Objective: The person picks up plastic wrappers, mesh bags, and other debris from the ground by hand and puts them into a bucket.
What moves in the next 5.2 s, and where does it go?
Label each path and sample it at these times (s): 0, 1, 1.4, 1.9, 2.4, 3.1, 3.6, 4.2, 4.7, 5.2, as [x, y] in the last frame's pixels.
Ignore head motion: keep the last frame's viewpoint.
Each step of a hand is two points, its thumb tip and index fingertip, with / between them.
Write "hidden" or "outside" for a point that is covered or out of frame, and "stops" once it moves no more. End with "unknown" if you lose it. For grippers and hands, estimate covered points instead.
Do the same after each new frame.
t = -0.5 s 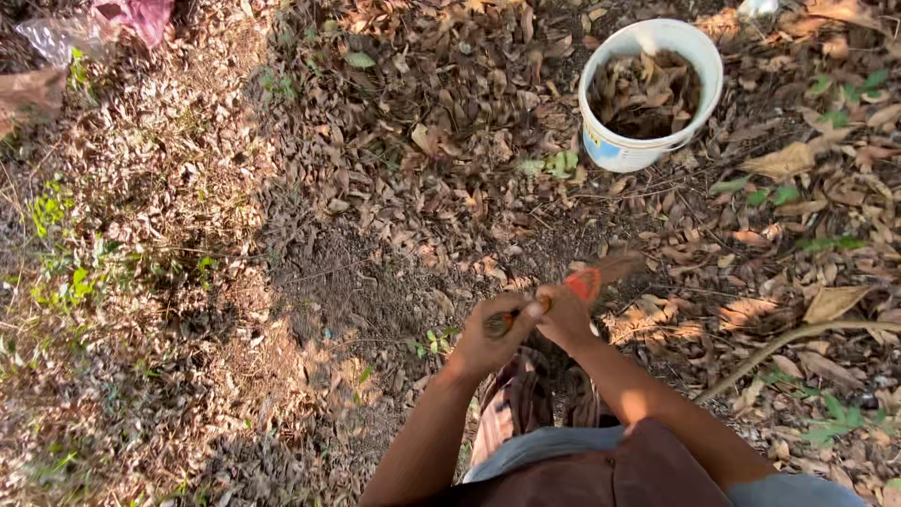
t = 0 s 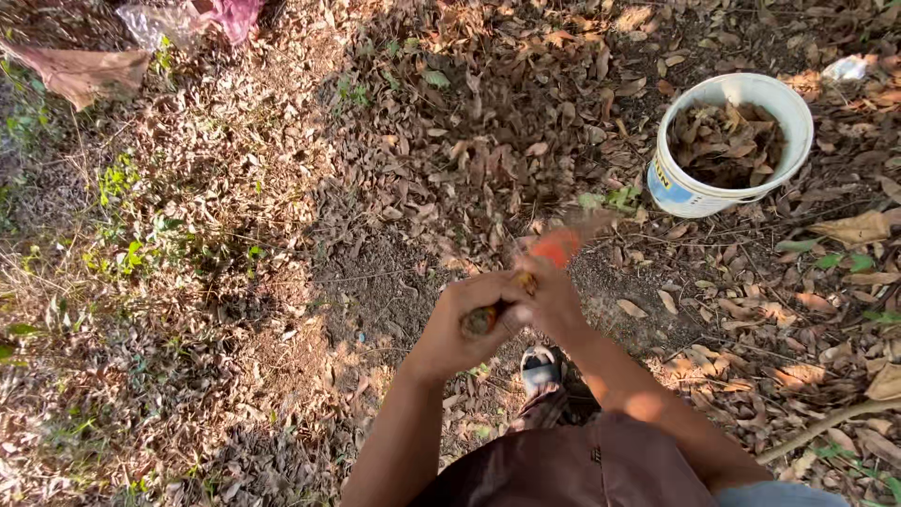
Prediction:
stick broom with orange collar: [553, 251] [686, 306] [616, 160] [638, 152] [610, 127] [501, 229] [441, 180] [561, 159] [859, 69] outside
left hand: [537, 315]/[535, 310] [584, 283]/[594, 301] [645, 213]/[638, 215] [645, 179]/[644, 177] [614, 172]/[611, 174] [526, 258]/[521, 256] [452, 283]/[451, 275] [584, 317]/[584, 298] [787, 244]/[805, 229] [809, 255]/[832, 239]
right hand: [510, 295]/[523, 290] [603, 300]/[614, 303] [572, 202]/[576, 207] [589, 193]/[593, 195] [551, 185]/[557, 180] [477, 255]/[486, 249] [439, 230]/[450, 227] [551, 172]/[547, 177] [786, 144]/[766, 151] [884, 174]/[874, 177]

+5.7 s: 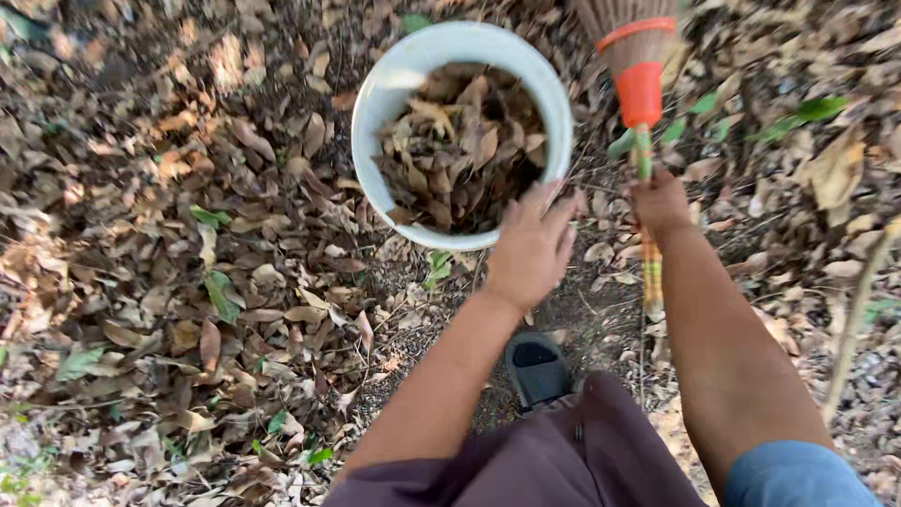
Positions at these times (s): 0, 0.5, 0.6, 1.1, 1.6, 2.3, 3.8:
stick broom with orange collar: [639, 93] [611, 125] [602, 116] [583, 134] stops
white plastic bucket: [462, 135] [462, 135] [462, 135] [462, 135] [371, 163] [317, 228] [317, 228]
left hand: [568, 236]/[575, 202] [463, 208]/[455, 187] [469, 208]/[460, 189] [434, 211]/[388, 195] [341, 243]/[283, 224] [213, 333]/[169, 330] [78, 364]/[100, 315]
right hand: [629, 187]/[630, 181] [593, 205]/[601, 191] [590, 197]/[598, 177] [592, 112]/[587, 111] [460, 149]/[458, 98] [279, 263]/[249, 227] [94, 362]/[111, 326]

